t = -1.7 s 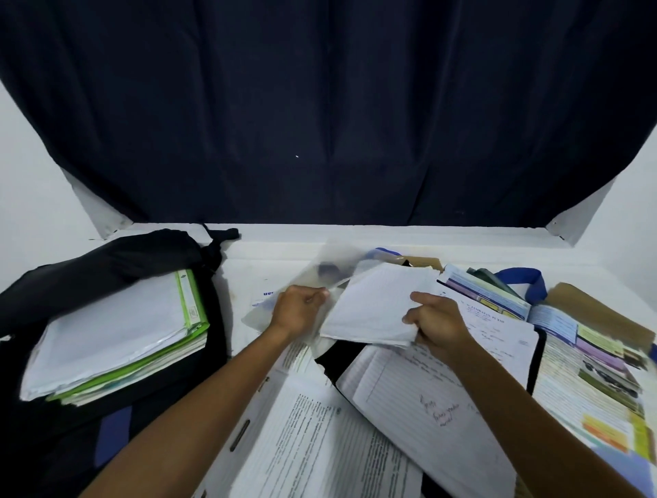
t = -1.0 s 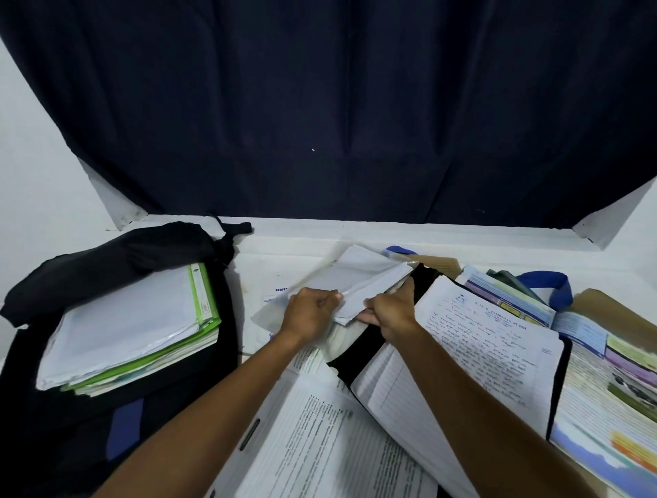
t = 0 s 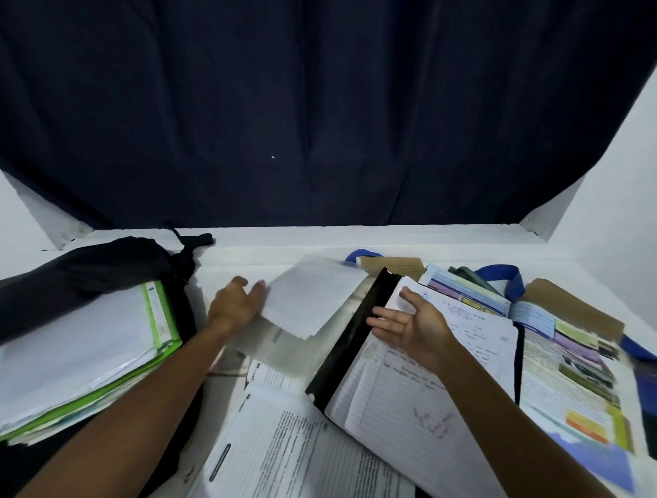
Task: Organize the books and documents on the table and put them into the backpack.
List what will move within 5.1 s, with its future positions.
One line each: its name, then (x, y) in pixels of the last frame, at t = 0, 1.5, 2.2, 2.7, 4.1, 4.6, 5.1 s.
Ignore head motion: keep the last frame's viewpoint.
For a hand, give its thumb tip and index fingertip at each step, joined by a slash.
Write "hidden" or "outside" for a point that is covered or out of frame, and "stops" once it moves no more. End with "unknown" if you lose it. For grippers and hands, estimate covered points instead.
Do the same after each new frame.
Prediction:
folded white paper: (311, 296) (461, 371) (419, 301) (360, 256) (371, 324) (369, 276) (358, 253)
clear plastic document folder with black spine: (416, 380) (439, 399) (400, 337) (350, 270) (360, 294) (382, 252) (381, 236)
left hand: (261, 280)/(245, 284) (416, 364)/(412, 307) (349, 328)/(339, 266) (298, 289)/(297, 269) (306, 295)/(314, 282) (300, 266)/(243, 236) (324, 288)/(284, 255)
right hand: (398, 290)/(399, 297) (496, 386)/(538, 334) (459, 311)/(451, 280) (395, 281)/(389, 262) (402, 306)/(403, 273) (414, 256)/(424, 222) (399, 246)/(447, 203)

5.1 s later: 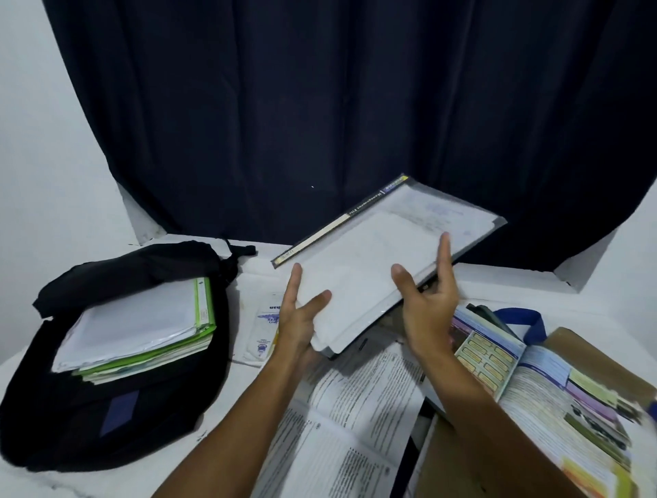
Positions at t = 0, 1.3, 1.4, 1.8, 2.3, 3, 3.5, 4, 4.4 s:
folded white paper: (364, 269) (159, 333) (164, 327) (129, 315) (123, 293) (124, 307) stops
clear plastic document folder with black spine: (385, 257) (183, 327) (184, 323) (151, 325) (136, 303) (129, 321) stops
OMG Modul workbook: (339, 421) (339, 421) (339, 421) (339, 421) (339, 421) (339, 421) (339, 421) (322, 420) (321, 422)
black backpack: (123, 354) (123, 354) (123, 354) (129, 366) (120, 352) (118, 358) (111, 352) stops
left hand: (332, 295)/(305, 264) (93, 340)/(103, 314) (99, 311)/(98, 281) (141, 275)/(137, 246) (134, 247)/(140, 226) (145, 268)/(143, 245) (272, 344)/(275, 324) (290, 322)/(293, 334) (250, 311)/(273, 330)
right hand: (396, 265)/(442, 234) (242, 320)/(236, 301) (239, 324)/(238, 303) (165, 340)/(196, 321) (121, 327)/(161, 310) (110, 337)/(126, 321) (333, 372)/(335, 359) (435, 387)/(425, 385) (469, 391)/(438, 389)

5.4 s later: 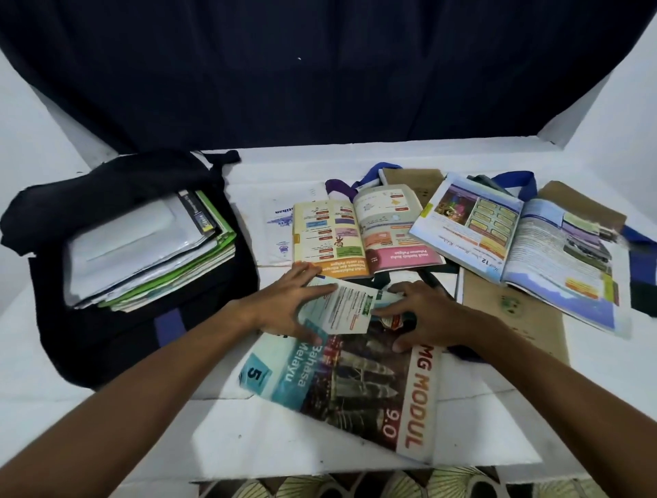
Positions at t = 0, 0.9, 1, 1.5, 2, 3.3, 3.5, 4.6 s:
OMG Modul workbook: (349, 365) (362, 257) (354, 217) (326, 191) (193, 248) (143, 256) (137, 249) (124, 232)
black backpack: (133, 272) (133, 272) (133, 272) (133, 272) (133, 272) (156, 279) (155, 269) (122, 257)
left hand: (321, 339)/(334, 279) (305, 241)/(277, 202) (284, 216)/(261, 201) (187, 190)/(219, 179) (141, 292)/(115, 246) (128, 200)/(107, 161) (116, 178)/(106, 155) (150, 167)/(150, 151)
right hand: (392, 344)/(369, 309) (411, 253)/(391, 216) (420, 227)/(395, 186) (375, 212)/(370, 175) (243, 247)/(224, 216) (134, 319)/(120, 256) (130, 304)/(116, 248) (141, 250)/(148, 231)

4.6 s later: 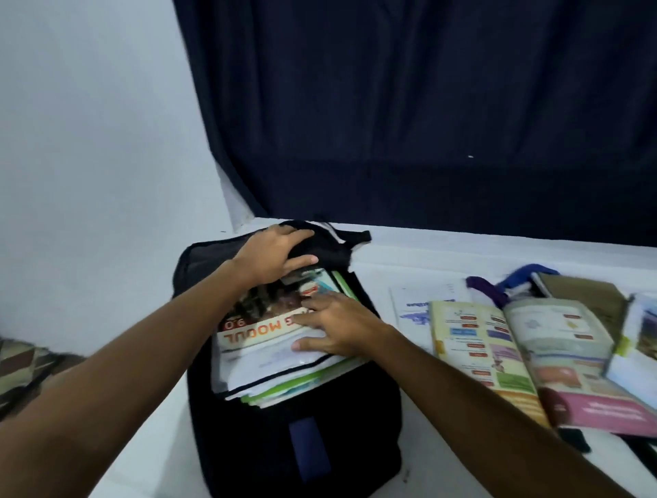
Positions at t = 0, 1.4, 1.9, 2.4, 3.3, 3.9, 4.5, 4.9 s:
Bahasa Melayu textbook: hidden outside outside outside (422, 351) (283, 314) (267, 324) (271, 296)
black backpack: (293, 365) (555, 364) (555, 364) (555, 364) (555, 364) (555, 364) (290, 365) (289, 343)
left hand: (316, 256)/(308, 233) outside/(631, 328) outside outside (371, 396)/(312, 305) (243, 331)/(252, 321) (267, 279)/(262, 235) (270, 239)/(270, 215)
right hand: (293, 343)/(292, 315) outside outside outside (428, 345)/(402, 295) (318, 303)/(304, 281) (266, 382)/(261, 319) (257, 348)/(256, 303)

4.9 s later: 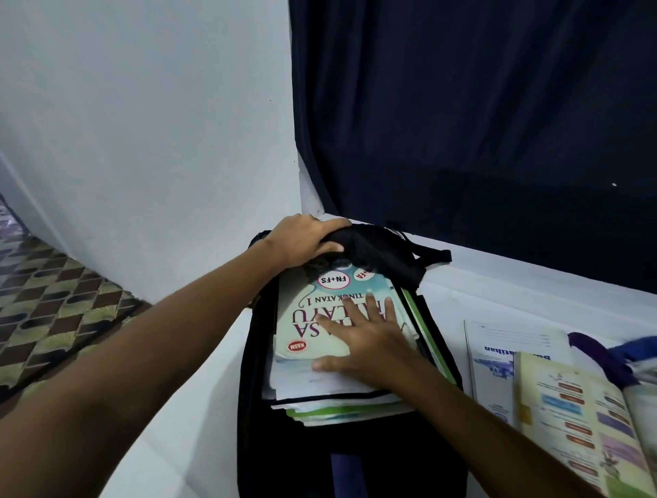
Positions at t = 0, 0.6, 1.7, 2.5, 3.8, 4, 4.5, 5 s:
Bahasa Melayu textbook: (339, 313) (328, 318) (311, 316) stops
small Matematik book: (611, 426) (611, 426) (637, 464) (571, 430) (335, 310) (336, 318) (334, 329) (329, 287)
black backpack: (349, 370) (354, 382) (357, 409) (357, 409) (357, 409) (357, 409) (350, 376) (351, 362)
left hand: (343, 245)/(347, 218) (377, 270)/(367, 249) (584, 419)/(531, 385) (595, 475)/(581, 408) (314, 340)/(319, 321) (312, 342)/(307, 338) (334, 263)/(328, 232) (339, 228)/(337, 214)
right hand: (312, 363)/(317, 310) (358, 345)/(356, 318) outside outside/(650, 463) (381, 326)/(371, 310) (373, 332)/(373, 334) (307, 394)/(319, 327) (301, 323)/(314, 282)

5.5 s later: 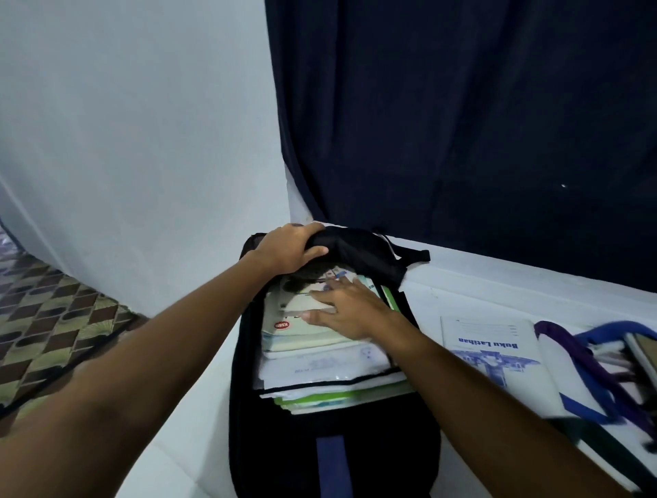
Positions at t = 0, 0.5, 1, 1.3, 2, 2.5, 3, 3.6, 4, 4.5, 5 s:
small Matematik book: (323, 287) (310, 283) stops
brown exercise book: (645, 354) (645, 354) outside outside outside outside outside stops
black backpack: (334, 370) (290, 330) stops
left hand: (326, 247)/(321, 227) (563, 376)/(563, 349) outside outside outside/(653, 487) outside outside outside outside outside outside
right hand: (304, 312)/(310, 290) (640, 398)/(630, 386) outside outside outside outside outside outside outside outside outside

